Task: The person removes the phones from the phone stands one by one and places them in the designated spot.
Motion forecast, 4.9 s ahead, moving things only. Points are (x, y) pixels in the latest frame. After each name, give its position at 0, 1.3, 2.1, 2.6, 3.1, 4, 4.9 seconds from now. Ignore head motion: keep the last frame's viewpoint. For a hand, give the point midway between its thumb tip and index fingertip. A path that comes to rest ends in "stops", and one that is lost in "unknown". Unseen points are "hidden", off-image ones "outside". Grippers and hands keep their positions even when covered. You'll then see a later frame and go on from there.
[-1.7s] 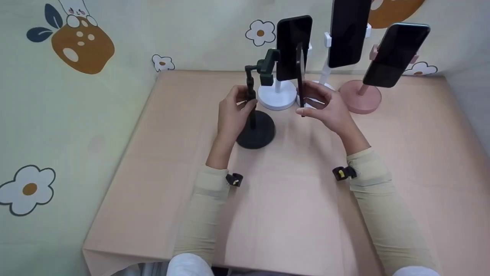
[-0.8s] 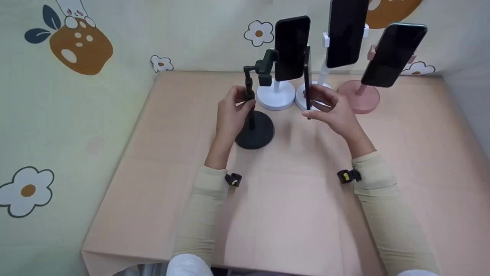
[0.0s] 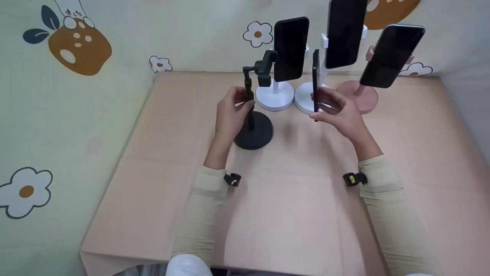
black phone stand: (250, 107) (250, 107) (249, 106) (247, 104) (244, 98) (238, 93) (234, 86)
black smartphone: (316, 84) (327, 89) (334, 94) (340, 96) (345, 98) (354, 102) (365, 107)
left hand: (248, 98) (248, 98) (249, 97) (246, 94) (243, 89) (237, 83) (232, 76)
right hand: (312, 104) (323, 108) (331, 112) (336, 113) (340, 115) (348, 119) (360, 125)

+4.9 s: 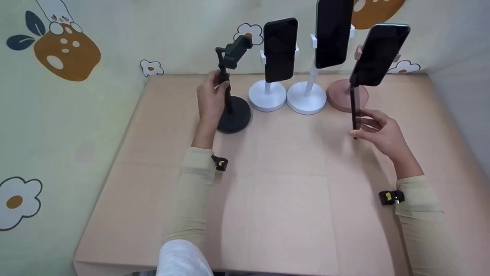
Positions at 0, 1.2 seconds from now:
black phone stand: (226, 88) (223, 78)
black smartphone: (355, 106) (368, 111)
left hand: (224, 78) (220, 68)
right hand: (351, 123) (363, 127)

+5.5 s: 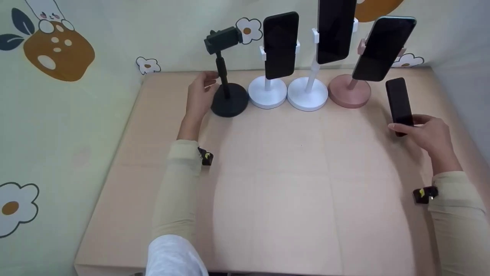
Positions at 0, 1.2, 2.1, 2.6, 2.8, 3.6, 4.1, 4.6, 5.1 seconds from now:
left hand: (215, 80) (213, 84) (210, 85) (212, 84) (214, 85) (219, 88) (223, 88) (225, 88) (234, 88)
right hand: (399, 122) (397, 125) (397, 125) (394, 123) (393, 124) (392, 127) (390, 123) (382, 112) (365, 111)

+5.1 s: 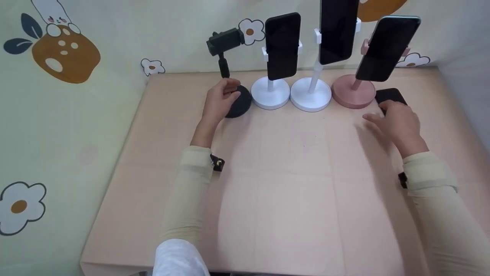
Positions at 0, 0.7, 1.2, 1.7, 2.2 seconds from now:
left hand: (236, 89) (253, 91) (263, 81) (268, 73) (268, 65)
right hand: (369, 112) (347, 116) (337, 118) (332, 121) (331, 121)

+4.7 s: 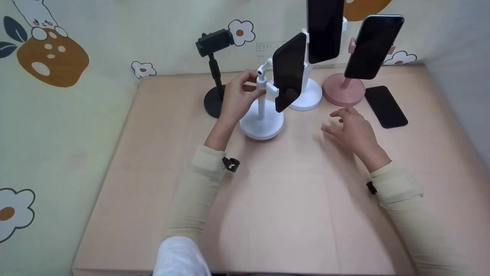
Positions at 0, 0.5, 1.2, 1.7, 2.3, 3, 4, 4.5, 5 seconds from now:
short white phone stand: (262, 105) (263, 114) stops
black smartphone: (289, 71) (292, 82) stops
left hand: (262, 85) (265, 98) (265, 101) (265, 102) (264, 102) (265, 95) (268, 85) (272, 82) (273, 85)
right hand: (325, 124) (323, 125) (323, 124) (321, 124) (315, 124) (309, 121) (296, 111) (288, 109) (287, 107)

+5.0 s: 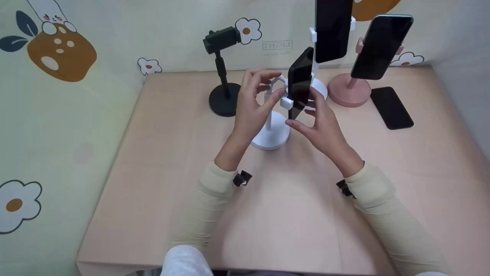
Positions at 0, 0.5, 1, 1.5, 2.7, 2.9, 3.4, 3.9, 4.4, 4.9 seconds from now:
left hand: (279, 84) (284, 92) (288, 93) (292, 94) (289, 96) (288, 97) (287, 103) stops

